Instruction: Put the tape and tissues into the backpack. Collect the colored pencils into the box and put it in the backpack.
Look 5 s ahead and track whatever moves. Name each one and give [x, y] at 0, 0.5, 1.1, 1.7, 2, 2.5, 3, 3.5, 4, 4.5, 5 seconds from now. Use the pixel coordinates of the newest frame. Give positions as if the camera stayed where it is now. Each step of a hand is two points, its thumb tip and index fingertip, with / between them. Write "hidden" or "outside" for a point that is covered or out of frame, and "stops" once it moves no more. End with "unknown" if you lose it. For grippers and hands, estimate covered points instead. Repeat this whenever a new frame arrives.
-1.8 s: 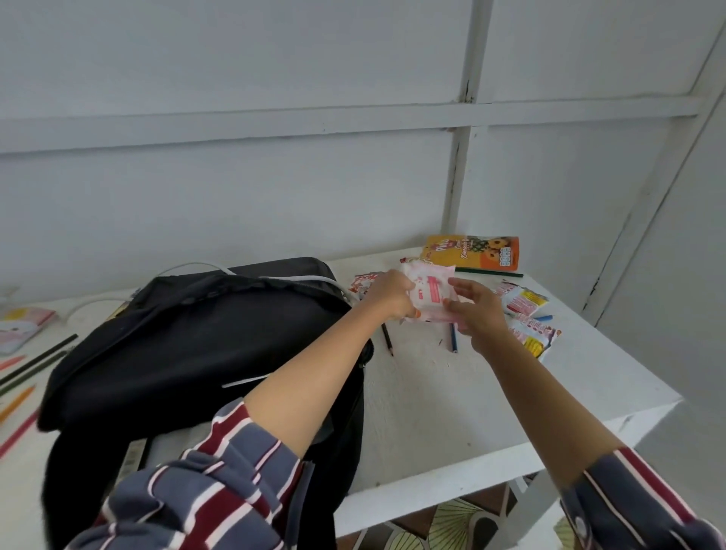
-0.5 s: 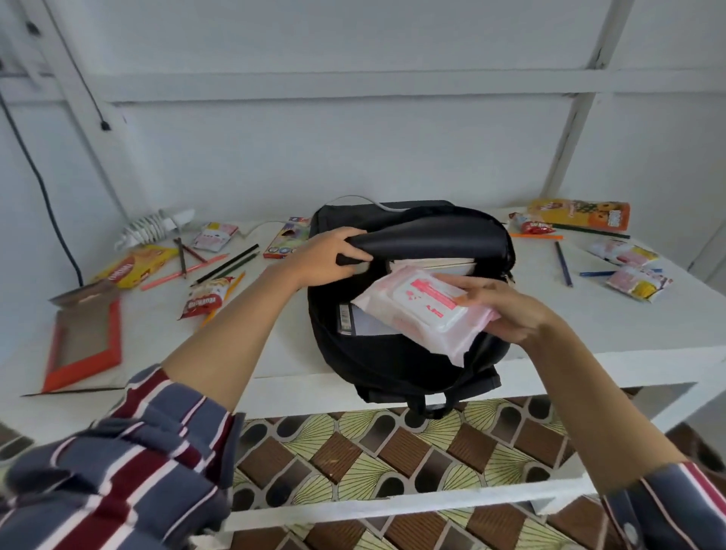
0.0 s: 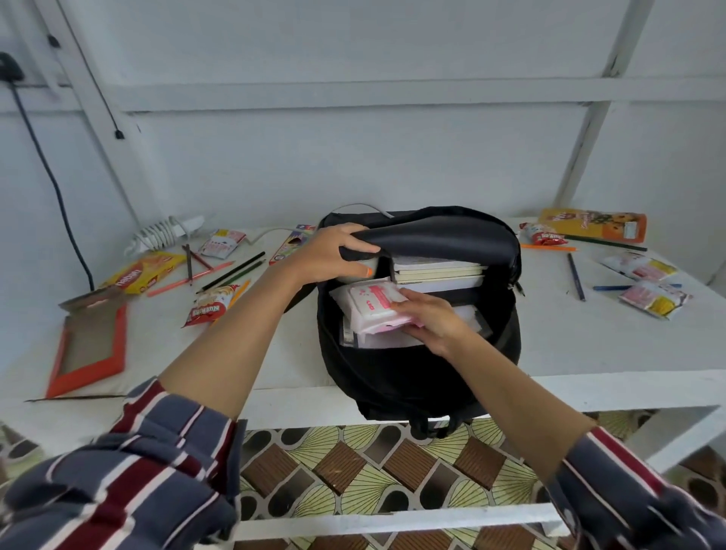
pink pack of wet tissues: [372, 306] [366, 306] [362, 294] [357, 280] [356, 276] [359, 278] hidden hidden hidden hidden hidden
black backpack: [420, 312] [421, 314] [421, 316] [421, 317] [421, 317] [418, 318] [415, 309] [417, 287] stops
left hand: [367, 268]/[378, 245] [368, 274]/[378, 243] [370, 272]/[379, 244] [367, 270]/[378, 243] [368, 270]/[376, 244] [372, 274]/[378, 264] [382, 301]/[390, 291] [289, 280]/[294, 257] [133, 342]/[140, 312] [57, 349]/[62, 306] [56, 357]/[72, 323]
right hand: [390, 309]/[394, 296] [382, 338]/[372, 307] [357, 348]/[347, 314] [352, 319]/[345, 291] [353, 313]/[346, 288] [368, 314]/[359, 291] [412, 308]/[394, 290] [333, 278]/[319, 256] [194, 337]/[180, 317] [110, 332]/[108, 314] [116, 338]/[108, 326]

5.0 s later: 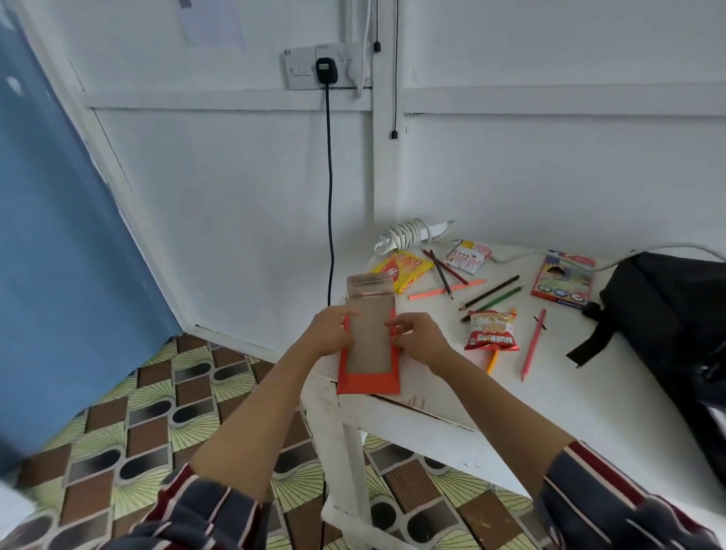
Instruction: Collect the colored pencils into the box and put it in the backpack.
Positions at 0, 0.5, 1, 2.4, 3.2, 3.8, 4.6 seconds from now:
orange cardboard inner tray: [370, 338] [432, 299] [596, 241] [619, 248] [511, 270] [488, 298] [503, 265]
colorful pencil box sleeve: [564, 279] [564, 279] hidden [551, 271] [421, 316] [392, 345] [407, 337]
left hand: [349, 343]/[357, 311] [410, 299]/[420, 263] [542, 268]/[534, 258] [548, 288]/[548, 266] [410, 338]/[430, 309] [403, 348]/[397, 302] [440, 353]/[424, 273]
right hand: [399, 340]/[387, 324] [458, 295]/[445, 277] [628, 241]/[617, 224] [650, 250]/[639, 227] [539, 279]/[539, 257] [511, 305]/[506, 287] [514, 279]/[522, 264]

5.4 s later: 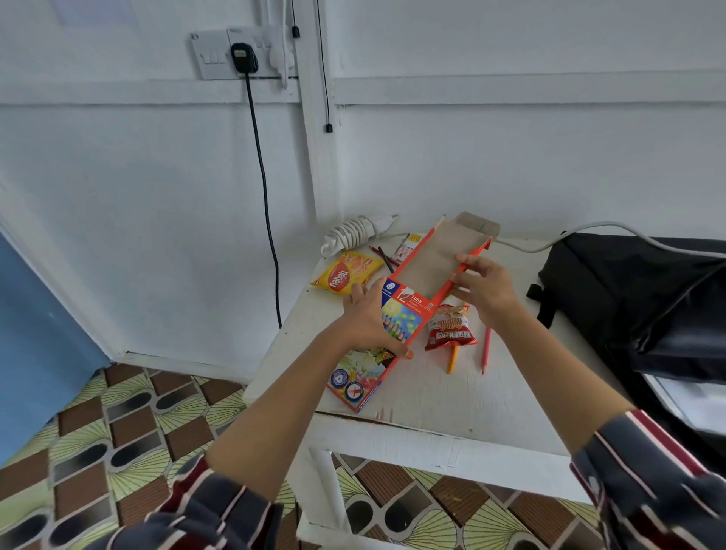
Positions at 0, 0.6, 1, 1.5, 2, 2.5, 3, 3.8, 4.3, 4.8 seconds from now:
orange cardboard inner tray: [440, 262] [403, 265] [371, 280] [348, 300] [331, 310] [343, 320] [352, 319] [363, 315] [378, 308] [378, 308]
colorful pencil box sleeve: [374, 345] [379, 353] [379, 364] [375, 382] [381, 393] [386, 406] [384, 402] [374, 404] [378, 396] [378, 396]
red snack packet: [449, 327] [449, 327] [449, 327] [449, 327] [449, 327] [449, 327] [449, 327] [449, 327] [457, 315] [527, 318]
left hand: [413, 352]/[382, 274] [389, 301]/[364, 272] [354, 284]/[345, 275] [324, 303]/[330, 317] [314, 307]/[317, 309] [318, 309]/[323, 317] [334, 315]/[333, 318] [348, 311]/[337, 303] [374, 279]/[376, 277] [442, 320]/[453, 313]
right hand: [453, 275]/[452, 259] [423, 284]/[436, 253] [390, 275]/[393, 255] [374, 291]/[361, 295] [360, 310]/[359, 298] [367, 336]/[367, 322] [370, 335]/[386, 344] [373, 329]/[390, 324] [437, 305]/[436, 283] [510, 312]/[498, 287]

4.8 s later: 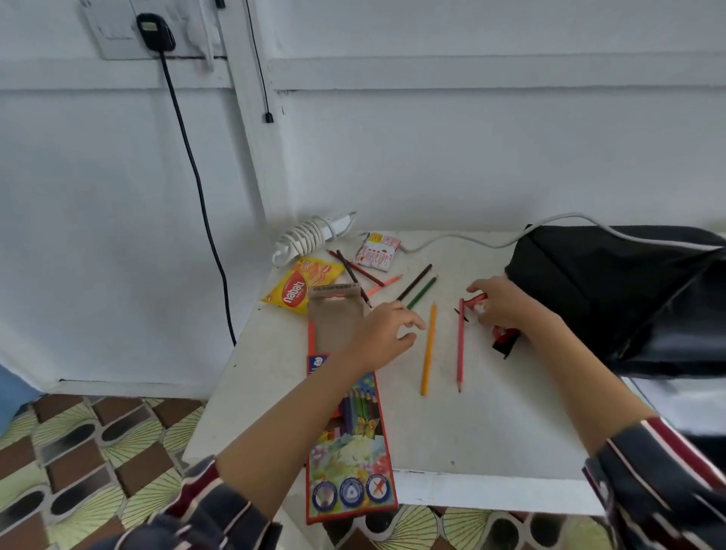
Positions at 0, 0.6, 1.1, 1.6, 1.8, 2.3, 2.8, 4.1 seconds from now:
yellow-orange pencil: [429, 349] [431, 349] [423, 338] [366, 285] [330, 288] [317, 290] [324, 291] [340, 301]
pink pencil: [461, 345] [469, 352] [462, 334] [418, 264] [380, 280] [344, 291] [348, 298] [364, 318]
left hand: [413, 333]/[423, 325] [440, 335]/[437, 320] [426, 328]/[431, 307] [363, 276]/[365, 251] [325, 283]/[331, 260] [315, 290]/[321, 262] [323, 287]/[329, 261] [340, 297]/[345, 275]
right hand: [482, 316]/[468, 288] [464, 332]/[446, 327] [457, 328]/[450, 325] [409, 269]/[409, 249] [379, 283]/[371, 277] [350, 306]/[337, 292] [349, 309]/[340, 286] [361, 356]/[355, 299]

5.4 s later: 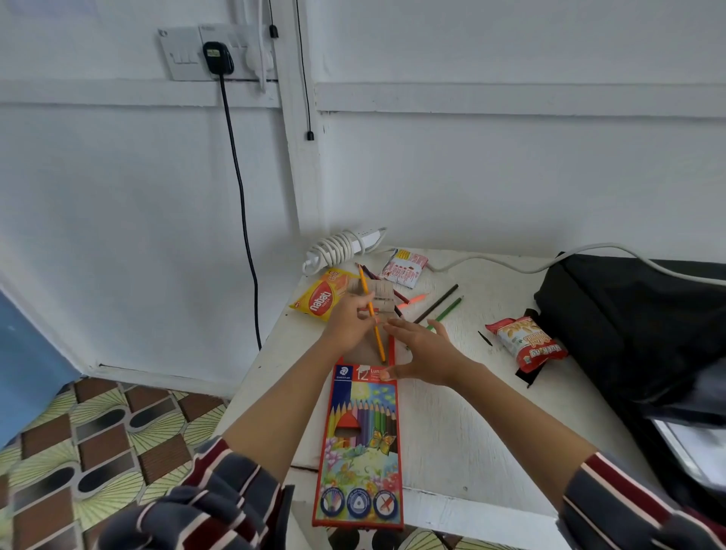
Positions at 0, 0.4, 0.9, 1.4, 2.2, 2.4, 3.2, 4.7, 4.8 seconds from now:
yellow-orange pencil: [372, 314] [382, 328] [383, 338] [384, 339] [389, 347] stops
green pencil: [444, 313] [444, 313] [444, 313] [444, 313] [444, 313] [444, 313] [440, 319] [481, 318] [481, 311]
dark brown pencil: [434, 305] [434, 305] [434, 305] [434, 305] [434, 305] [434, 305] [438, 303] [437, 324] [438, 326]
left hand: [376, 314]/[372, 288] [392, 340]/[393, 326] [386, 339]/[387, 309] [392, 345]/[389, 313] [392, 348]/[392, 342] [388, 331]/[380, 345] [428, 309]/[441, 296] [427, 320]/[437, 324] [428, 319]/[438, 324]
right hand: [380, 371]/[383, 318] [379, 370]/[386, 321] [378, 370]/[388, 317] [376, 370]/[382, 319] [377, 370]/[383, 319] [378, 367]/[387, 321] [459, 306]/[457, 297] [462, 309]/[458, 302] [464, 304]/[459, 296]

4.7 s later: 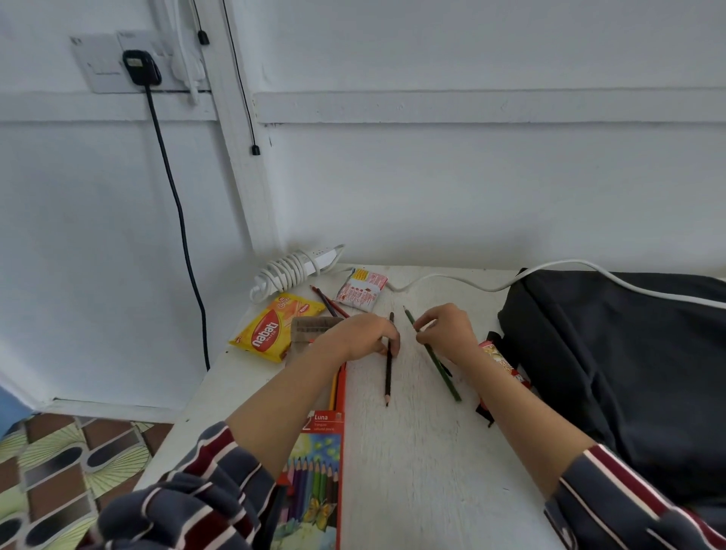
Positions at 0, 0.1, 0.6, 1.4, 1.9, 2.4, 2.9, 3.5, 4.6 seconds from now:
green pencil: [432, 354] [431, 346] [466, 256] [326, 332] [328, 349] [332, 363] [332, 368] [328, 373] [329, 386]
dark brown pencil: [389, 358] [390, 360] [414, 314] [299, 326] [300, 350] [301, 354] [308, 348] [316, 340] [321, 358]
left hand: [383, 349]/[394, 353] [384, 348]/[396, 353] [398, 319]/[415, 313] [299, 342]/[315, 311] [299, 362]/[314, 330] [302, 359]/[316, 329] [308, 356]/[323, 327] [318, 349]/[327, 319] [327, 363]/[332, 331]
right hand: [420, 335]/[416, 327] [421, 330]/[416, 322] [463, 235]/[452, 228] [317, 342]/[319, 307] [324, 350]/[315, 318] [329, 366]/[330, 329] [322, 391]/[322, 346] [316, 425]/[322, 362] [312, 426]/[329, 349]

